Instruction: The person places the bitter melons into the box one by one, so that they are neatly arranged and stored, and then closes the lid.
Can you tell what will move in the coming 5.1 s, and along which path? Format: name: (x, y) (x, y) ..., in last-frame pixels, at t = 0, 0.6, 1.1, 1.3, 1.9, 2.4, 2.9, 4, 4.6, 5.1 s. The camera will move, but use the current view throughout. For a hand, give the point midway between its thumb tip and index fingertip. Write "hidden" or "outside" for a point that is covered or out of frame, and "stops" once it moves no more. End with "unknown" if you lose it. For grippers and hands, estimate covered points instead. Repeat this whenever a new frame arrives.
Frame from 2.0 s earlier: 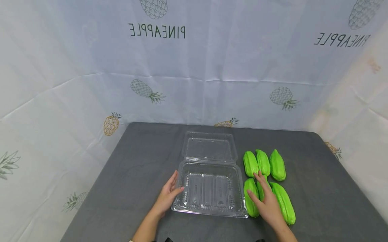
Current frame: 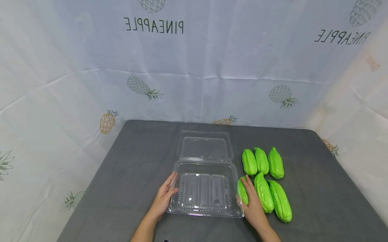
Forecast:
clear plastic clamshell box: (206, 177) (206, 178) (205, 179) (205, 179) (206, 177) (205, 177) (206, 177) (210, 170) stops
green bitter melon: (244, 194) (244, 194) (247, 194) (250, 192) (244, 184) (232, 179) (220, 177) (198, 179) (190, 180) (187, 181)
left hand: (175, 183) (175, 184) (175, 184) (175, 183) (177, 183) (177, 182) (178, 182) (181, 175) stops
right hand: (239, 189) (239, 189) (244, 186) (247, 184) (241, 174) (230, 170) (218, 168) (194, 171) (185, 171) (182, 171)

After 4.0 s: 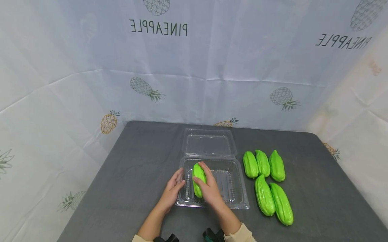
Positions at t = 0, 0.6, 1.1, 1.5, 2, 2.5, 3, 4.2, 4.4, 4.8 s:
green bitter melon: (199, 180) (191, 181) (188, 182) (188, 183) stops
right hand: (195, 171) (187, 172) (183, 172) (181, 174) (181, 174) (185, 169) (203, 170) (261, 174) (263, 178) (263, 182)

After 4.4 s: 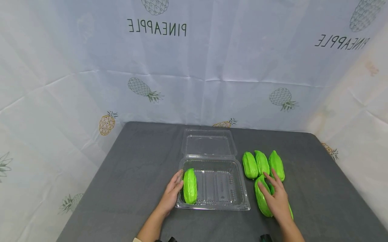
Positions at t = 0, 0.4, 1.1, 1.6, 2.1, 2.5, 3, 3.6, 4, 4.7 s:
green bitter melon: (263, 197) (263, 197) (262, 197) (259, 196) (257, 196) (257, 195) (260, 194) (259, 186) (247, 181) (233, 175)
right hand: (263, 179) (263, 183) (258, 189) (255, 190) (255, 187) (256, 187) (262, 183) (264, 174) (251, 170) (234, 165)

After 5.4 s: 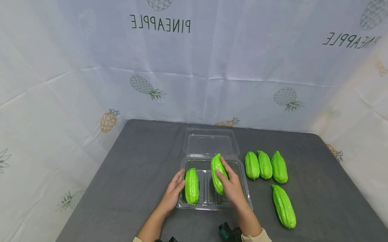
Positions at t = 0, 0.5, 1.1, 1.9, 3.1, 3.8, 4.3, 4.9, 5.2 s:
green bitter melon: (219, 174) (212, 176) (207, 179) (205, 182) (204, 186) stops
right hand: (219, 165) (211, 167) (206, 171) (202, 175) (201, 179) (201, 178) (201, 177) (217, 183) (228, 182)

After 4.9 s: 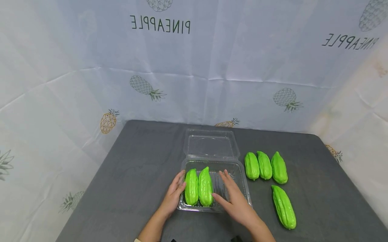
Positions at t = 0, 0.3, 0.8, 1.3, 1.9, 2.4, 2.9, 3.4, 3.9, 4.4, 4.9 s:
right hand: (216, 183) (228, 182) (244, 181) (274, 175) (284, 183) (282, 188) (277, 192) (276, 195) (277, 197) stops

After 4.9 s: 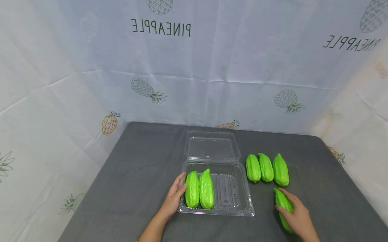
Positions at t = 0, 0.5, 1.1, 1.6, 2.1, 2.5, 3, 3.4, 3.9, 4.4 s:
green bitter melon: (285, 210) (284, 199) (262, 185) (251, 182) (241, 181) (233, 181) (224, 183) (220, 186) (220, 188) (219, 190)
right hand: (281, 199) (278, 186) (257, 173) (246, 170) (236, 169) (228, 170) (219, 173) (215, 176) (216, 177) (214, 179)

